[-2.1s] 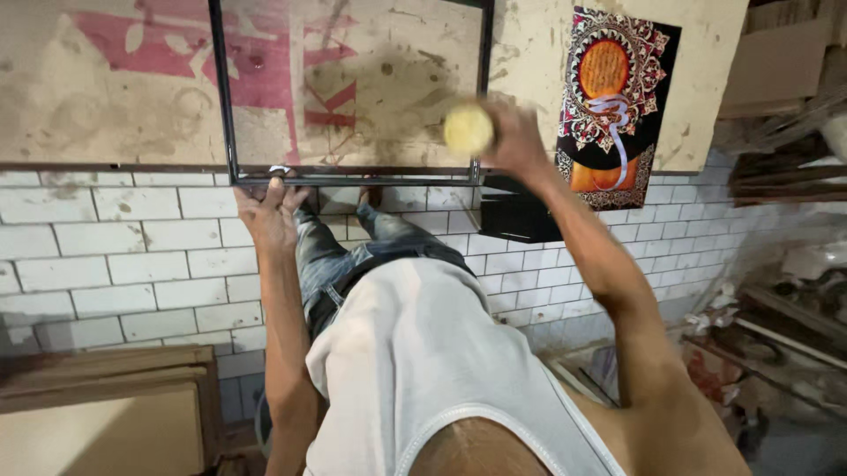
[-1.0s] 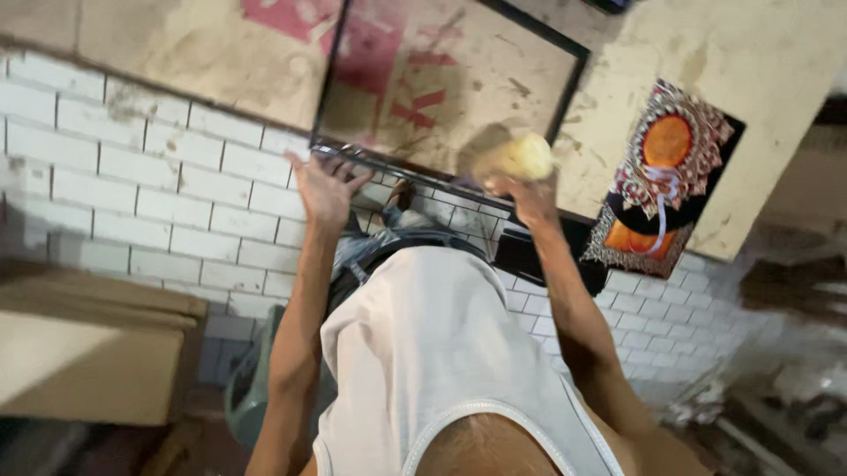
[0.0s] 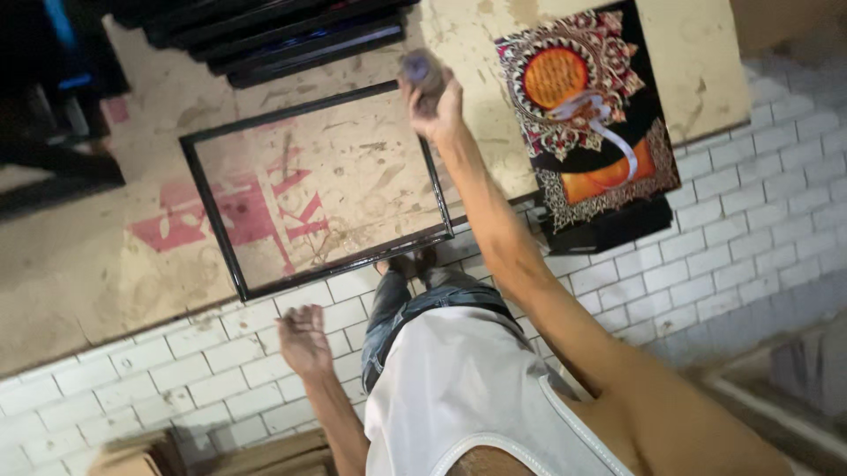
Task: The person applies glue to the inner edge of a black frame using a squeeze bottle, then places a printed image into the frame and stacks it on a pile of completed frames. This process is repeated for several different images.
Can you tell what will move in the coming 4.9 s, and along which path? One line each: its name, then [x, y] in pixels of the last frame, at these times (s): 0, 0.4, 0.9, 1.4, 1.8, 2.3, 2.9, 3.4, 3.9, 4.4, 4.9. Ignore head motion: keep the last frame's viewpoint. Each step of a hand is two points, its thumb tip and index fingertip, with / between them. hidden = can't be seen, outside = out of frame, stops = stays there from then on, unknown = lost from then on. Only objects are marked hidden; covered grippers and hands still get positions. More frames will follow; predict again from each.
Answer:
glue squeeze bottle: [423, 79] [457, 60] stops
black picture frame: [318, 189] [318, 189] [318, 189] [318, 189] [318, 189] [318, 189] [320, 192] [326, 194] [342, 177] [351, 176] [362, 179]
ornate orange calligraphy print: [586, 116] [586, 116] [573, 122] [633, 120] [505, 161] [312, 229] [328, 196] [333, 194] [350, 175] [358, 174] [368, 177]
left hand: [273, 316]/[290, 308] [320, 270]/[327, 267] [412, 213]/[418, 212] [460, 198]/[452, 190] [343, 215]/[334, 184] [217, 295]/[197, 272] [240, 235]/[221, 211] [249, 235]/[223, 216] [261, 259]/[243, 248] [274, 279]/[278, 269] [305, 288]/[305, 278]
right hand: [444, 52]/[402, 59] [498, 81]/[469, 84] [605, 194]/[596, 183] [673, 217]/[669, 198] [615, 209]/[614, 180] [418, 210]/[434, 175] [418, 183]/[446, 150] [430, 186]/[445, 154] [473, 227]/[475, 220] [483, 221]/[481, 214] [491, 208]/[490, 205]

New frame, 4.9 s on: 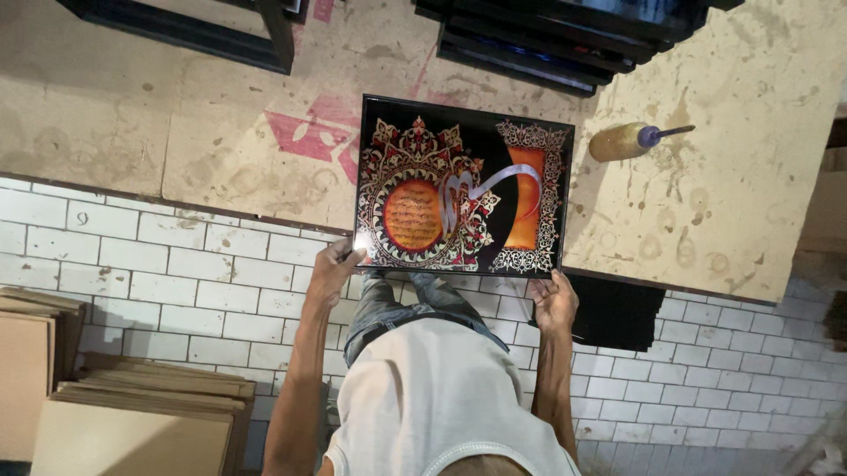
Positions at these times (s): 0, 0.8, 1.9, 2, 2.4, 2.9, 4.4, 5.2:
black picture frame: [463, 186] [455, 207] outside outside outside stops
ornate orange calligraphy print: [463, 186] [456, 207] outside outside outside stops
left hand: [365, 253]/[366, 244] [354, 235]/[352, 231] [509, 2]/outside outside [389, 4]/outside outside outside outside
right hand: [554, 270]/[551, 266] [537, 278]/[535, 267] outside outside outside [689, 16]/[674, 15] [691, 19]/[680, 6] outside

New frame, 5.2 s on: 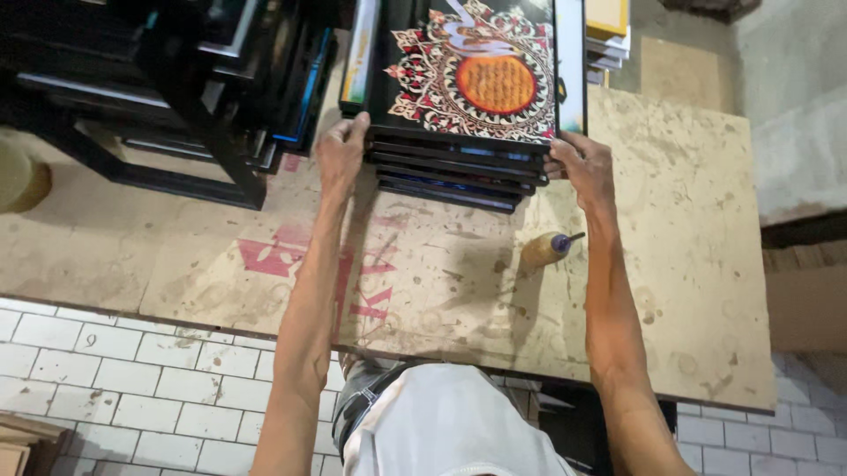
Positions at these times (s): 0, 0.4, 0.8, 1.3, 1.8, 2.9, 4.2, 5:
left hand: [363, 115]/[364, 132] [290, 143]/[281, 142] [246, 137]/[223, 122] [266, 159]/[246, 150] [239, 259]/[216, 254] outside outside outside
right hand: [555, 142]/[550, 136] [526, 219]/[518, 209] [486, 293]/[482, 283] [474, 374]/[472, 364] [456, 369]/[454, 360] outside outside outside

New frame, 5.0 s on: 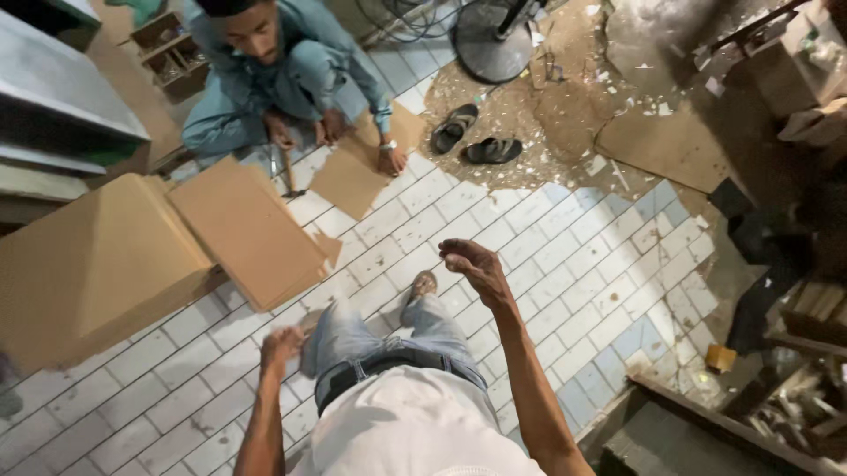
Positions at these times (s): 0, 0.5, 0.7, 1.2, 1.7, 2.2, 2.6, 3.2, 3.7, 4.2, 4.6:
left hand: [300, 321]/[302, 327] [361, 248]/[366, 254] [351, 173]/[354, 179] [348, 79]/[349, 84] [357, 76]/[361, 81] [258, 9]/[263, 17] [301, 23]/[312, 34] outside outside outside outside
right hand: [448, 254]/[444, 241] [459, 158]/[453, 156] [468, 103]/[461, 102] outside outside outside outside outside outside outside outside

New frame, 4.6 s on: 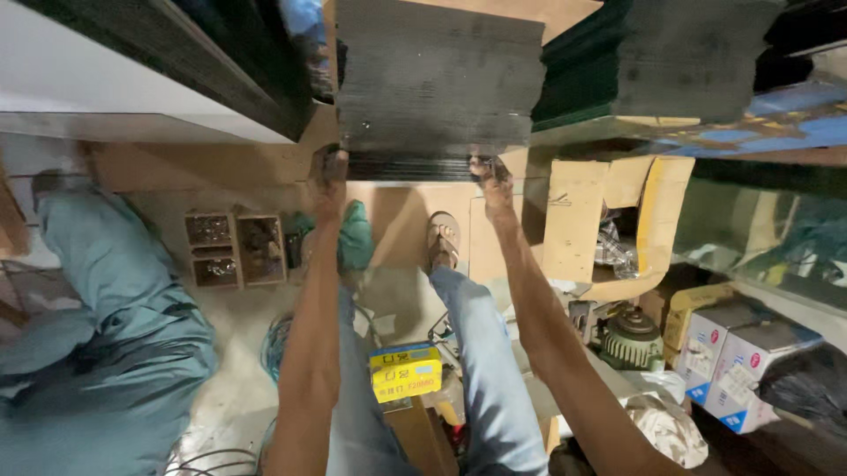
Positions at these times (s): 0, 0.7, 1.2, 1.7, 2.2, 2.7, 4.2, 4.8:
stack of Eiffel Tower prints: [408, 167] [405, 207] [402, 214] [406, 233] [396, 252] [396, 269] [124, 372] outside
left hand: [345, 118]/[327, 100] [349, 203]/[331, 198] [314, 208]/[317, 207] [365, 179]/[356, 183] [353, 198]/[335, 216] [346, 244]/[316, 236] outside outside
right hand: [476, 158]/[479, 144] [483, 230]/[484, 209] [462, 206]/[448, 214] [444, 188]/[433, 194] [441, 217]/[432, 221] [435, 248]/[427, 248] [264, 222]/[239, 200] outside

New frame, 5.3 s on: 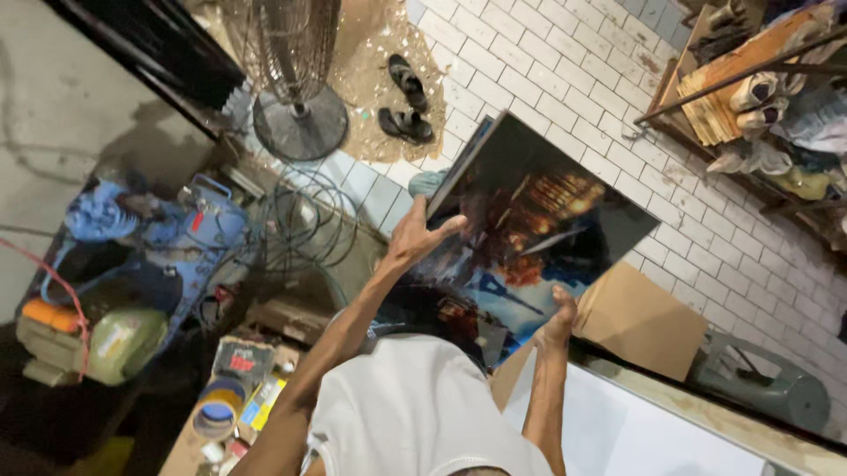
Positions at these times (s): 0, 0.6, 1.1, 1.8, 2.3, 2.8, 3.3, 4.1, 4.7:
stack of Eiffel Tower prints: [519, 245] [502, 125] [563, 73] [700, 91] [805, 159] outside outside outside outside
left hand: [462, 221]/[431, 201] [475, 72]/[457, 68] [560, 12]/[539, 15] [732, 39]/[712, 48] [845, 120]/[830, 124] outside outside outside outside
right hand: [564, 287]/[557, 282] [543, 167]/[532, 172] [593, 123]/[589, 124] [703, 136]/[694, 144] [808, 206]/[791, 204] outside outside outside outside

